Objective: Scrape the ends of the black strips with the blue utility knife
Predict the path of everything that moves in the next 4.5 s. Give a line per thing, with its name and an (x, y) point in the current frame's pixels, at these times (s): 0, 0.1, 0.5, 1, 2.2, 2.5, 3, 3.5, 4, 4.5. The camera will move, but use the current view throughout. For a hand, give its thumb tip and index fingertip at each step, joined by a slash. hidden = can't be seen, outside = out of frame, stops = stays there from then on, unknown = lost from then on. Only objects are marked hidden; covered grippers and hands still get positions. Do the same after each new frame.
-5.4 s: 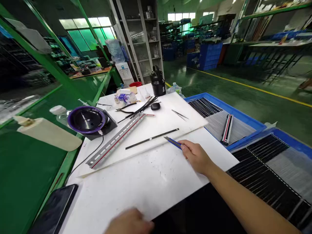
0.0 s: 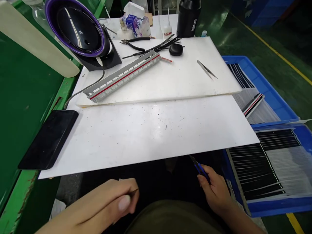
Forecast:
blue utility knife: (200, 170) (199, 172) (203, 166) (202, 171) (192, 171) (197, 165) (192, 174) (202, 165) (199, 169) (211, 159)
right hand: (199, 175)/(193, 171) (198, 175)/(191, 166) (205, 177)/(199, 159) (202, 178)/(197, 156) (196, 177)/(187, 153) (198, 175)/(189, 151) (198, 179)/(188, 154) (203, 175)/(195, 151) (204, 178)/(195, 153) (211, 171)/(202, 148)

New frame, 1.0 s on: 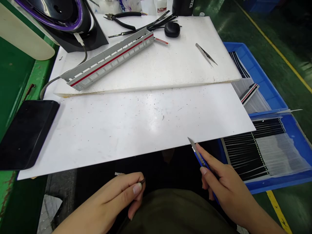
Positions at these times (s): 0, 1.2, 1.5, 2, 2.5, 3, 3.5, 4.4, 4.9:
blue utility knife: (201, 161) (191, 161) (196, 155) (191, 164) (201, 155) (198, 159) (210, 149) (206, 145) (197, 155)
left hand: (142, 184)/(134, 210) (140, 173)/(139, 194) (139, 170)/(140, 191) (138, 170)/(141, 190) (141, 168)/(143, 189) (141, 169)/(143, 189) (141, 168)/(142, 189) (143, 168)/(144, 189) (143, 171)/(145, 190)
right hand: (201, 168)/(195, 146) (195, 167)/(186, 143) (197, 165)/(187, 142) (197, 169)/(187, 145) (202, 164)/(193, 141) (204, 167)/(194, 144) (210, 160)/(200, 138) (207, 156)/(197, 136) (204, 158)/(192, 136)

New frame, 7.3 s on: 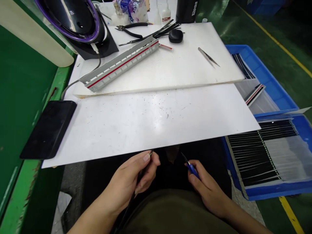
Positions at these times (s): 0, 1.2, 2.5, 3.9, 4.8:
blue utility knife: (193, 170) hidden (173, 153) (169, 155) (165, 152)
thin black strip: (134, 195) (137, 186) (136, 192) stops
left hand: (151, 153)/(158, 165) (152, 150)/(152, 164) stops
right hand: (191, 173)/(185, 167) (178, 162)/(156, 146) (180, 163)/(157, 146) (179, 162)/(166, 147) (173, 159)/(170, 159)

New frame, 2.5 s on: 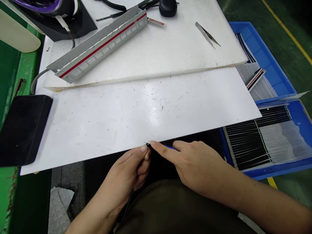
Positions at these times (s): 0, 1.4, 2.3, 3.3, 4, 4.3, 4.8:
blue utility knife: (171, 148) (166, 150) (162, 148) stops
right hand: (178, 158)/(152, 142) (177, 158)/(162, 142) (171, 154)/(167, 155) (171, 155)/(168, 157) (178, 155)/(170, 157) (173, 154)/(171, 159) (183, 158)/(170, 157)

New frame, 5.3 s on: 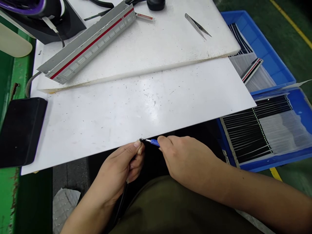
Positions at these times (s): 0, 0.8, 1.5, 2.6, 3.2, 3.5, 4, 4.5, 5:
blue utility knife: (155, 142) (155, 142) (153, 144) (154, 145) (151, 143) (148, 143) (148, 140) (147, 142) (148, 143)
thin black strip: (125, 187) (126, 189) (126, 189) (126, 196) (120, 193) (121, 190) (122, 185) stops
left hand: (143, 141)/(139, 158) (143, 141)/(140, 157) (143, 141)/(140, 156) (141, 145)/(141, 159) (137, 143)/(132, 160) (138, 140)/(134, 158) (139, 140)/(136, 159) (139, 141)/(137, 160) (138, 141)/(134, 162)
right hand: (171, 149)/(164, 154) (174, 151)/(164, 151) (170, 152)/(160, 146) (164, 154)/(155, 139) (163, 150)/(148, 134) (162, 151)/(147, 135) (164, 149)/(148, 132) (167, 154)/(148, 134) (164, 152)/(148, 134)

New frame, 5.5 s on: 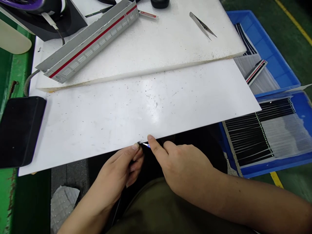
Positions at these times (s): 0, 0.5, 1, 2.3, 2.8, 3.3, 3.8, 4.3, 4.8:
blue utility knife: (148, 145) (149, 145) (149, 146) (176, 166) (180, 152) (174, 149) (162, 155) (151, 155) (185, 148)
thin black strip: (122, 192) (121, 191) (119, 192) (160, 182) (155, 185) (122, 168) (117, 164) (66, 167) (120, 172)
left hand: (141, 144)/(137, 165) (140, 144)/(134, 163) (139, 144)/(132, 164) (161, 185)/(165, 197) (157, 189)/(158, 213) (126, 149)/(128, 170) (120, 143)/(131, 159) (71, 144)/(73, 163) (131, 147)/(133, 166)
right hand: (168, 160)/(149, 137) (167, 155)/(149, 136) (170, 156)/(149, 137) (180, 181)/(150, 174) (182, 169)/(158, 160) (175, 159)/(164, 154) (162, 164)/(156, 130) (163, 159)/(137, 141) (182, 148)/(183, 151)

